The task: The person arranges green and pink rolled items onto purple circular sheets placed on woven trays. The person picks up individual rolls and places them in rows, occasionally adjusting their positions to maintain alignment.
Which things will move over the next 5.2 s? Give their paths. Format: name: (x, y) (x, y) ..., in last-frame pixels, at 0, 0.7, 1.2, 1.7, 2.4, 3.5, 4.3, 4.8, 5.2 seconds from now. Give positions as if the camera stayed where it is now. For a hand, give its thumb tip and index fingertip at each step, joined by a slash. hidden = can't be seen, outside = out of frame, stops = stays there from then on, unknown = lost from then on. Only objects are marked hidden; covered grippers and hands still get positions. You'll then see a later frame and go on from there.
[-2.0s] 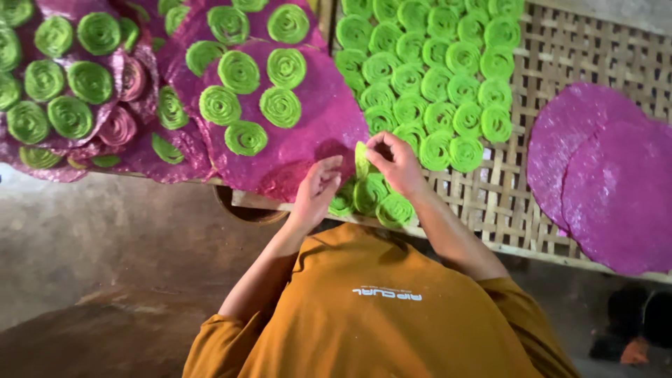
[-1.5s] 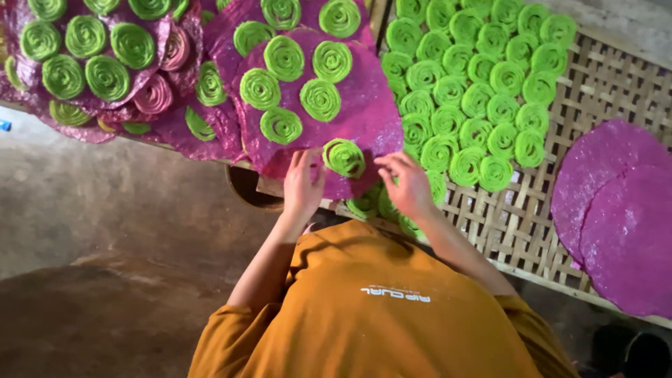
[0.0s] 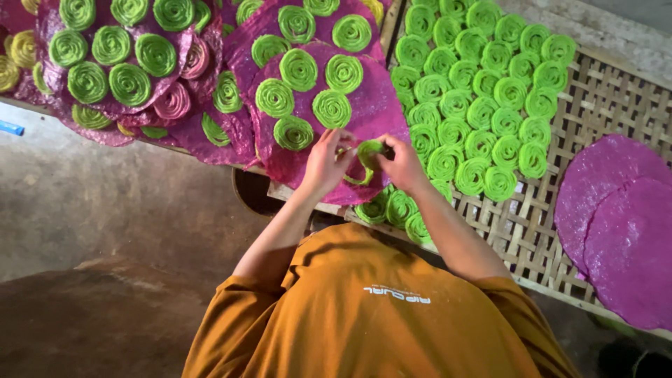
green spiral roll: (369, 158) (359, 160) (356, 164) (353, 164) (353, 162) (351, 151) (367, 157) (358, 162) (358, 158)
left hand: (354, 152)/(352, 141) (352, 159)/(356, 144) (348, 162)/(347, 147) (341, 162)/(334, 151) (344, 158)/(345, 143) (328, 162)/(325, 150) (357, 152)/(344, 144) (340, 161)/(333, 152) (355, 132)/(354, 121)
right hand: (369, 156)/(370, 147) (367, 158)/(369, 148) (370, 160)/(364, 150) (364, 159)/(368, 153) (366, 172)/(360, 163) (355, 153)/(362, 144) (386, 156)/(392, 152) (376, 158)/(380, 150) (385, 145)/(387, 136)

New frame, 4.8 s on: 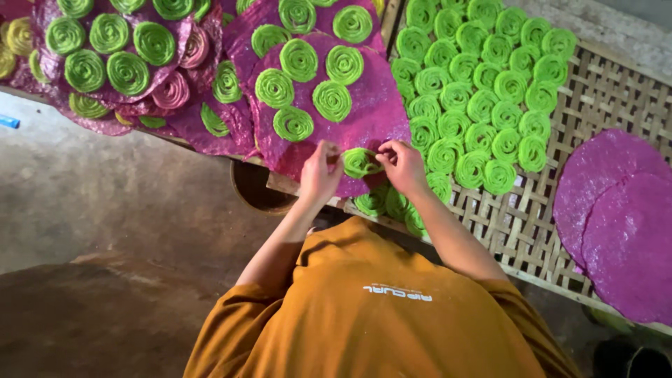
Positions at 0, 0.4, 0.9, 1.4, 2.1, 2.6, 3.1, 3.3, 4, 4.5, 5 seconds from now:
green spiral roll: (360, 162) (359, 157) (358, 161) (350, 162) (358, 167) (361, 167) (363, 163) (358, 159) (411, 179) (462, 207) (465, 200)
left hand: (342, 160)/(336, 151) (358, 131)/(356, 120) (353, 144)/(364, 138) (339, 155)/(336, 147) (352, 172)/(356, 163) (345, 163)/(340, 155) (356, 158)/(349, 147) (351, 151)/(342, 138) (381, 158)/(389, 149) (429, 205)/(428, 194) (431, 193)/(435, 180)
right hand: (377, 157)/(382, 150) (387, 144)/(390, 135) (377, 165)/(378, 154) (365, 157)/(364, 150) (367, 171)/(377, 170) (378, 168)/(383, 166) (372, 170)/(377, 163) (375, 168)/(380, 158) (420, 183)/(409, 171) (446, 217)/(449, 205) (450, 203)/(454, 191)

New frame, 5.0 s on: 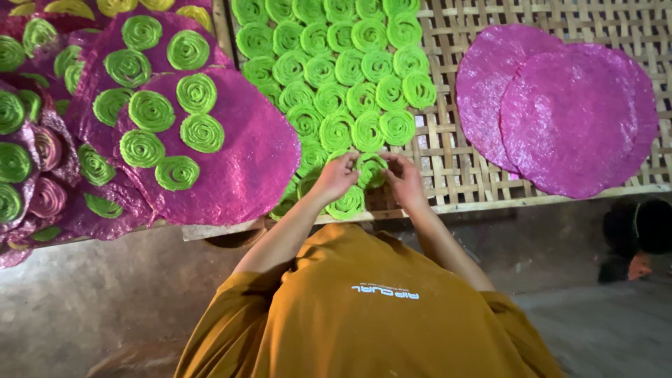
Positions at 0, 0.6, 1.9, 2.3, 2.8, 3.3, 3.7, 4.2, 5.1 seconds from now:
green spiral roll: (202, 133) (202, 133) (214, 129) (309, 170) (391, 200) (380, 195) (383, 197) stops
green spiral roll: (196, 93) (196, 93) (196, 93) (196, 93) (196, 93) (214, 103) (324, 156) (403, 156) (404, 156)
green spiral roll: (176, 172) (176, 172) (176, 172) (176, 172) (176, 172) (176, 172) (176, 172) (194, 173) (188, 176)
left hand: (361, 169)/(362, 155) (352, 162)/(355, 145) (220, 132)/(208, 126) (313, 173)/(304, 163) (220, 114)/(195, 99) (206, 104)/(197, 99) (327, 161)/(322, 142) (196, 174)/(186, 165) (182, 184)/(162, 177)
right hand: (382, 170)/(381, 158) (386, 166)/(389, 151) (350, 168)/(349, 160) (328, 160)/(317, 160) (399, 193)/(396, 182) (382, 189)/(389, 171) (357, 163)/(345, 159) (408, 160)/(409, 153) (416, 160)/(424, 140)

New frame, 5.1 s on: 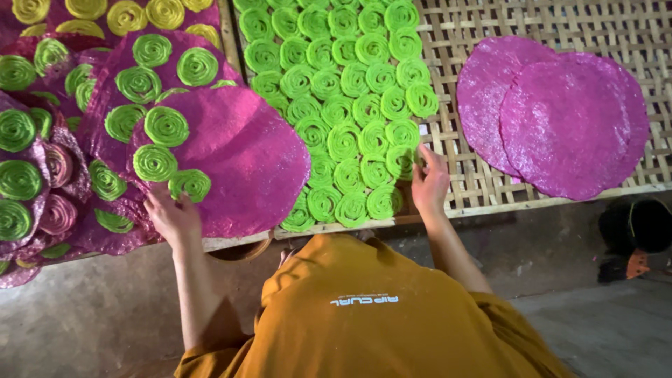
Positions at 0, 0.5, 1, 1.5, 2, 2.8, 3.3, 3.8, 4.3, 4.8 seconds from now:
green spiral roll: (189, 186) (195, 181) (238, 190) (237, 195) (235, 179) (415, 199) (410, 200) (421, 198) (417, 196) (416, 195)
green spiral roll: (154, 163) (154, 163) (154, 163) (154, 163) (154, 163) (210, 189) stops
left hand: (183, 194)/(163, 188) (186, 183)/(170, 177) (245, 195)/(231, 185) (243, 208)/(228, 193) (239, 183)/(234, 173) (202, 194)/(190, 187) (210, 194)/(194, 181) (204, 192)/(187, 184) (195, 191)/(191, 185) (204, 184)/(197, 180)
right hand: (415, 165)/(422, 146) (368, 178)/(367, 166) (268, 195)/(261, 180) (261, 193)/(253, 186) (242, 172)/(241, 163) (427, 197)/(430, 185) (422, 196)/(423, 181) (426, 197)/(426, 190) (426, 208)/(439, 187) (265, 188)/(243, 171)

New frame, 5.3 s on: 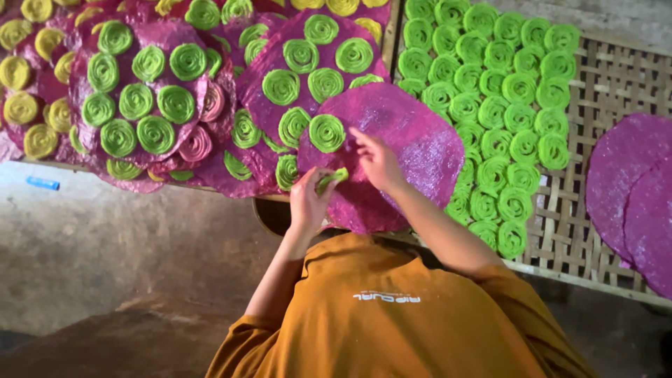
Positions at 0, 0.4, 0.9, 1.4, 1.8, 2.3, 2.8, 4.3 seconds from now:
green spiral roll: (332, 180) (440, 183) (531, 174) (552, 181) stops
green spiral roll: (327, 132) (327, 132) (308, 133) (331, 117) (474, 179) (551, 213) (521, 216) (521, 216)
round purple plastic sheet: (380, 156) (380, 156) (380, 156) (380, 156) (380, 156) (396, 168) (426, 177) (667, 238)
green spiral roll: hidden hidden hidden hidden hidden hidden (392, 136) (533, 237)
left hand: (337, 181)/(333, 173) (373, 183)/(368, 162) (301, 138)/(287, 134) (341, 127)/(325, 105) (472, 206)/(469, 173) (464, 203)/(466, 176) (496, 208)/(494, 201) (483, 234)/(485, 204)
right hand: (363, 159)/(353, 138) (461, 188)/(460, 186) (530, 179)/(546, 166) (502, 174)/(514, 158) (492, 184)/(483, 181) (549, 214)/(563, 202) (511, 193)/(498, 186) (518, 240)/(514, 219)

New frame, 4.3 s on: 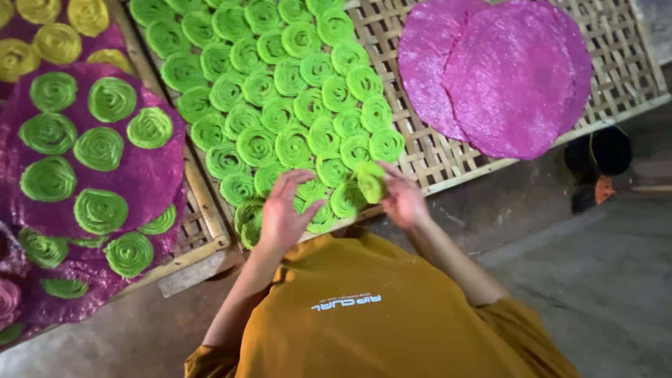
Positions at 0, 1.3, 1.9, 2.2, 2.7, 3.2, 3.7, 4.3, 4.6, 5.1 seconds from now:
round purple plastic sheet: (92, 150) (83, 148) (81, 162) (237, 128) (340, 122) stops
green spiral roll: (370, 182) (390, 201) stops
green spiral roll: (52, 91) (52, 91) (53, 99) (160, 87) (316, 71) (352, 32) outside outside stops
green spiral roll: (47, 133) (47, 133) (50, 142) (150, 125) (295, 99) (329, 86) (329, 92) (340, 75) (381, 19) outside
green spiral roll: (111, 100) (111, 100) (83, 96) (192, 93) (380, 89) stops
green spiral roll: (48, 178) (48, 178) (51, 189) (231, 138) (296, 117) stops
green spiral roll: (99, 149) (99, 149) (87, 154) (184, 142) (343, 123) stops
green spiral roll: (101, 210) (101, 210) (99, 218) (247, 180) (301, 168) stops
left hand: (324, 203)/(310, 176) (176, 153)/(141, 135) (124, 119)/(122, 105) (278, 120)/(278, 94) (319, 113)/(302, 102) (322, 89)/(311, 81) (327, 94)/(314, 82) (345, 74)/(331, 58) (366, 65)/(351, 52) (273, 157)/(264, 151)
right hand: (384, 180)/(375, 161) (437, 173)/(438, 160) (470, 145)/(473, 133) (472, 112)/(473, 100) (341, 87)/(335, 77) (366, 11)/(358, 13) outside (363, 26)/(356, 40) (389, 7)/(382, 4) outside

